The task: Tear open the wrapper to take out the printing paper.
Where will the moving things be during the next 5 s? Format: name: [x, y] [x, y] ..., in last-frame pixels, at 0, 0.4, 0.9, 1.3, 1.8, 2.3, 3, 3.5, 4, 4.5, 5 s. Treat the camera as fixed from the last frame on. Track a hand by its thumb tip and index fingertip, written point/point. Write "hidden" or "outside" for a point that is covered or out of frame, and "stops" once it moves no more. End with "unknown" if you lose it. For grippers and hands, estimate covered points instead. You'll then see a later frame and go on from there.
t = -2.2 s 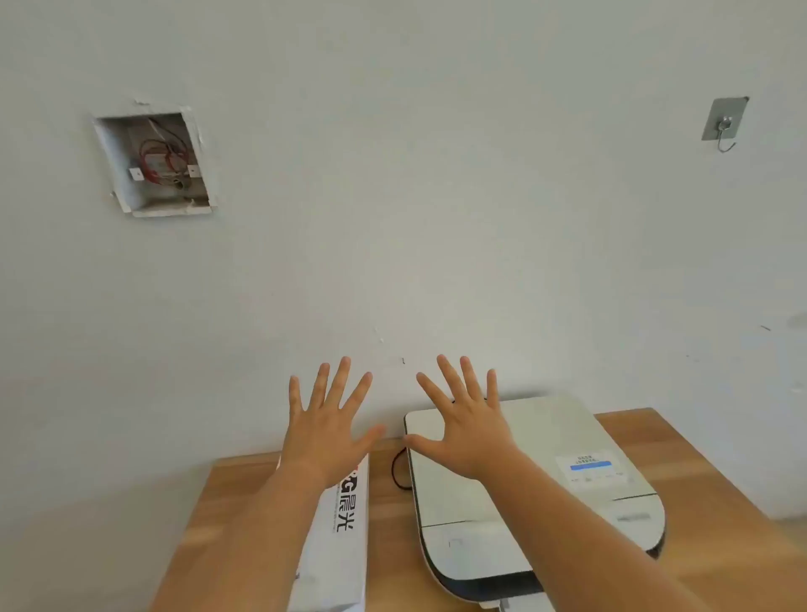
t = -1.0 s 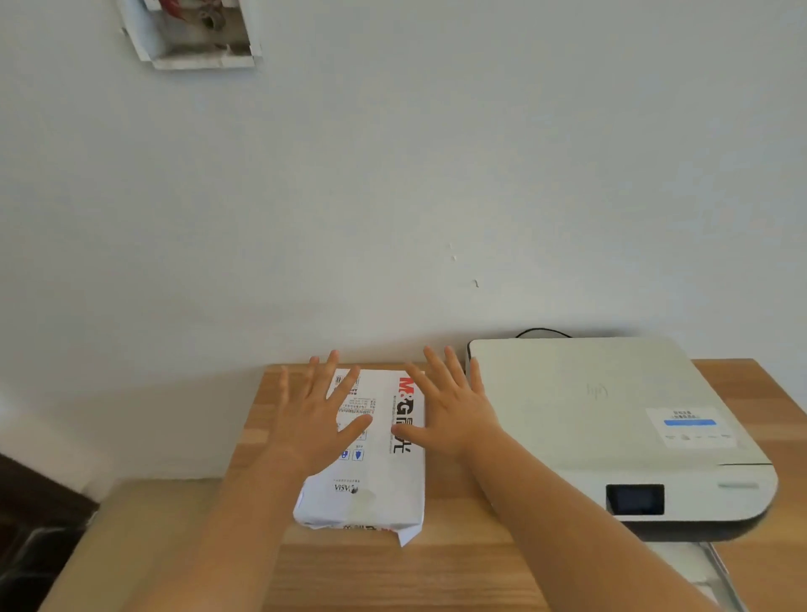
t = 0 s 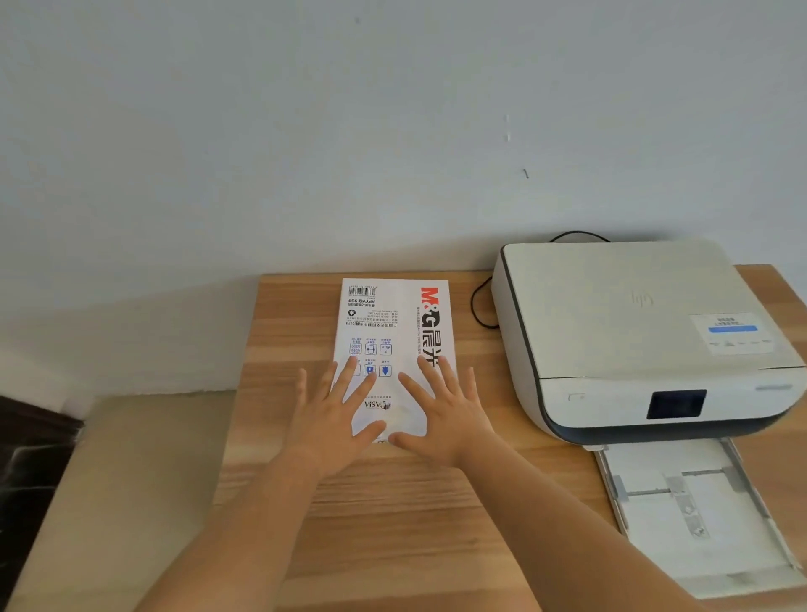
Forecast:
left hand: [383, 418]/[371, 366] [378, 415]/[366, 367] [376, 412]/[364, 366] [368, 416]/[356, 369] [360, 416]/[349, 371] [364, 413]/[352, 369] [368, 418]/[358, 375] [376, 420]/[366, 374] [382, 430]/[371, 383] [390, 435]/[382, 385] [400, 467]/[401, 408]
right hand: [390, 431]/[403, 368] [389, 430]/[401, 372] [400, 409]/[403, 382] [413, 404]/[400, 393] [410, 407]/[399, 401] [407, 426]/[398, 427] [425, 546]/[407, 516] [408, 485]/[408, 484] [430, 449]/[440, 407] [462, 468]/[461, 422] [460, 465]/[465, 425]

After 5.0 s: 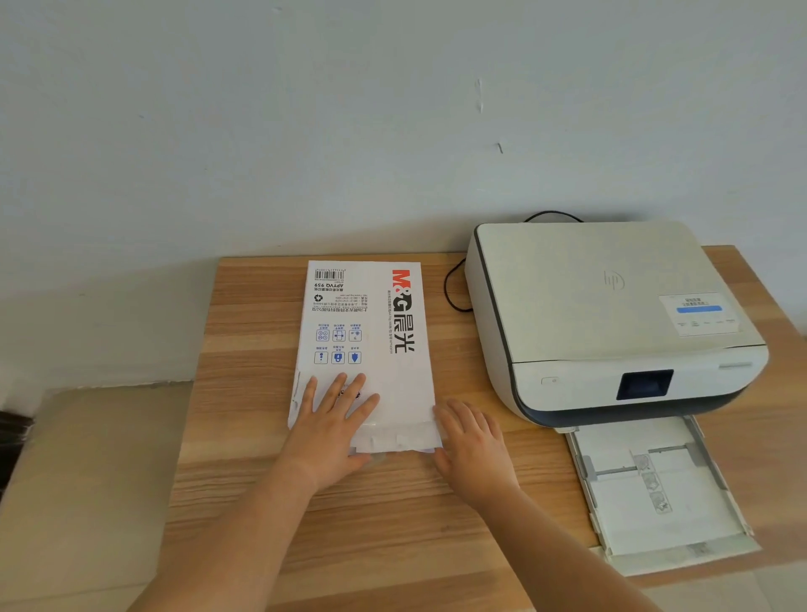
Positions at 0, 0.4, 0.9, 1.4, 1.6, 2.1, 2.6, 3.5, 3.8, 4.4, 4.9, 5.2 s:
white M&G paper ream wrapper: [364, 350] [364, 349] [363, 350] [365, 349] [365, 348] [363, 350] [363, 351] [361, 353] [360, 356] [354, 381] stops
white printing paper: hidden hidden hidden [328, 415] [328, 415] [365, 424] [366, 419] [367, 422] [362, 436] [368, 470] [365, 479] [362, 488]
left hand: [370, 457]/[371, 397] [370, 445]/[369, 410] [388, 410]/[377, 395] [375, 476]/[371, 472] [360, 466]/[358, 455] [337, 437]/[344, 420] [328, 442]/[334, 436] [302, 474]/[327, 450] [311, 494]/[330, 469] [310, 549]/[331, 528] [311, 471]/[306, 445] [308, 480]/[302, 459]
right hand: [432, 452]/[438, 412] [429, 448]/[438, 411] [395, 432]/[405, 395] [389, 422]/[397, 391] [389, 424]/[396, 392] [392, 419]/[398, 386] [393, 418]/[402, 386] [391, 418]/[402, 383] [390, 432]/[401, 390] [431, 448]/[450, 434] [431, 475]/[442, 446] [432, 493]/[442, 461]

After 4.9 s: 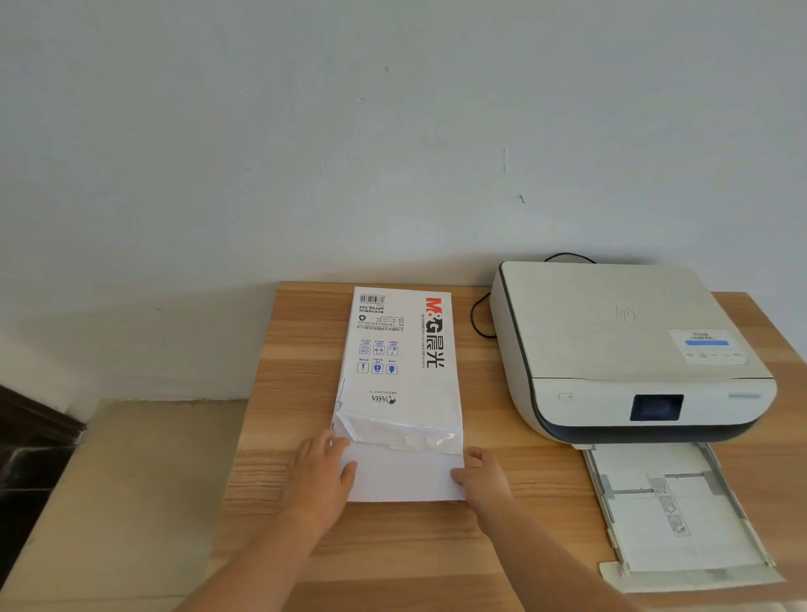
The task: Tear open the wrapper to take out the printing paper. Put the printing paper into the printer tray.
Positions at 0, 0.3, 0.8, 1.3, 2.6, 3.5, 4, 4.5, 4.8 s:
white printing paper: [401, 464] [398, 473] [393, 479] [397, 488] outside outside outside outside outside
left hand: [353, 458]/[349, 438] [349, 468]/[344, 451] [341, 488]/[346, 461] [340, 502]/[349, 465] outside/[331, 610] outside outside outside outside
right hand: [457, 475]/[467, 453] [458, 491]/[467, 466] [451, 481]/[454, 457] [454, 501]/[456, 467] outside/[471, 599] outside outside outside outside

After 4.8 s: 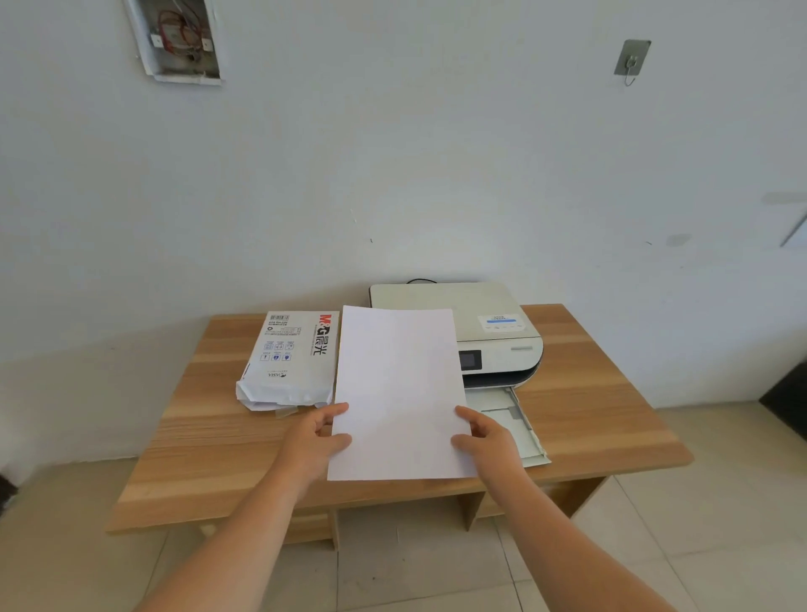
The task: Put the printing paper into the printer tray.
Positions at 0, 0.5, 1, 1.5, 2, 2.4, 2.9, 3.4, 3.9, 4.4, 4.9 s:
white printing paper: [400, 390] [407, 375] [466, 383] [498, 403] [498, 428] [497, 440] [502, 452] [495, 438] [491, 423] stops
left hand: [350, 438]/[350, 406] [359, 416]/[358, 388] [427, 421]/[424, 395] [469, 441]/[460, 416] [469, 463]/[462, 436] [469, 478]/[461, 453] [476, 492]/[467, 470] [472, 471]/[460, 457] [487, 451]/[456, 431] [482, 471]/[461, 438] [477, 457]/[462, 458]
right hand: [457, 438]/[456, 409] [461, 420]/[461, 394] [515, 417]/[510, 391] [549, 435]/[539, 410] [549, 460]/[539, 439] [549, 472]/[539, 449] [556, 483]/[546, 465] [548, 469]/[538, 453] [530, 440]/[524, 433] [529, 456]/[525, 428] [537, 471]/[518, 442]

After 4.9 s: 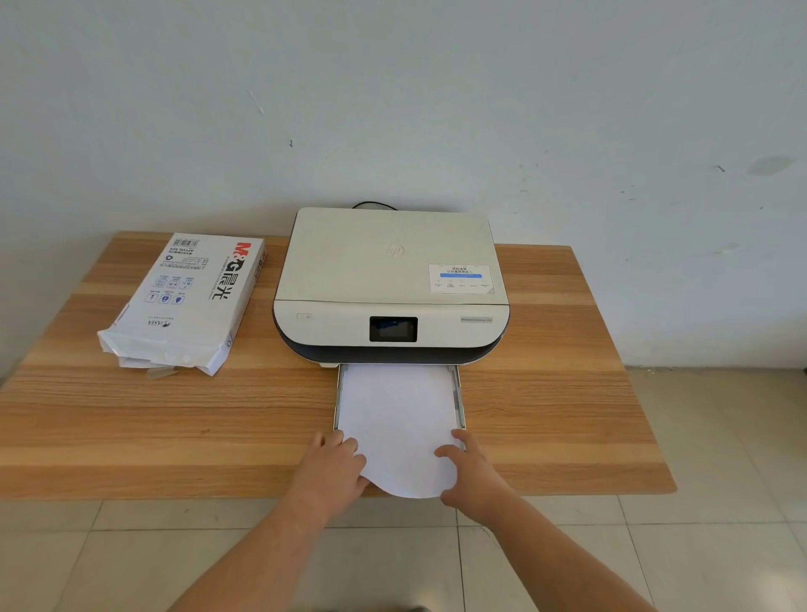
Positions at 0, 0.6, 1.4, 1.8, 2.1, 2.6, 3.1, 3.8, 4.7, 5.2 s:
left hand: [366, 470]/[355, 463] [360, 464]/[356, 458] [362, 460]/[358, 447] [363, 452]/[366, 426] [363, 453]/[373, 424] [366, 451]/[381, 422] [365, 454]/[381, 425] [365, 463]/[383, 429] stops
right hand: [445, 495]/[434, 450] [453, 463]/[441, 444] [445, 451]/[434, 430] [442, 454]/[431, 432] [442, 455]/[427, 423] [442, 457]/[422, 421] [445, 459]/[423, 421] [441, 467]/[421, 424] [444, 465]/[421, 421] [445, 464]/[417, 420]

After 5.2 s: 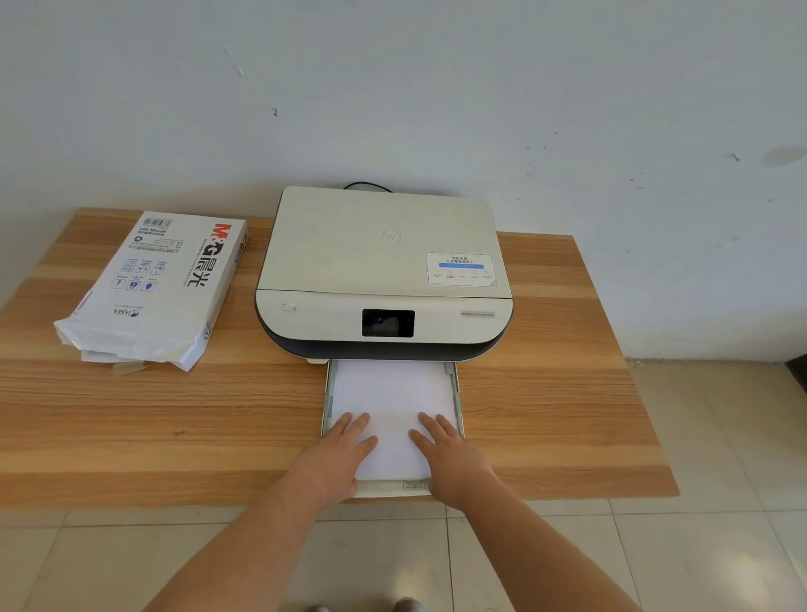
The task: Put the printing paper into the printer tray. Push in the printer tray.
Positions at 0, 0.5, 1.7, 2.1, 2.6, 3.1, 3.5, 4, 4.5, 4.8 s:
left hand: [353, 468]/[379, 427] [354, 470]/[378, 424] [337, 396]/[324, 404] [324, 400]/[324, 407] [330, 392]/[326, 407] [333, 390]/[328, 399] [333, 392]/[328, 400] [331, 392]/[327, 399] [334, 393]/[325, 399] [329, 398]/[325, 400]
right hand: [442, 470]/[412, 421] [442, 472]/[412, 422] [459, 397]/[459, 413] [460, 398]/[459, 412] [459, 396]/[459, 407] stops

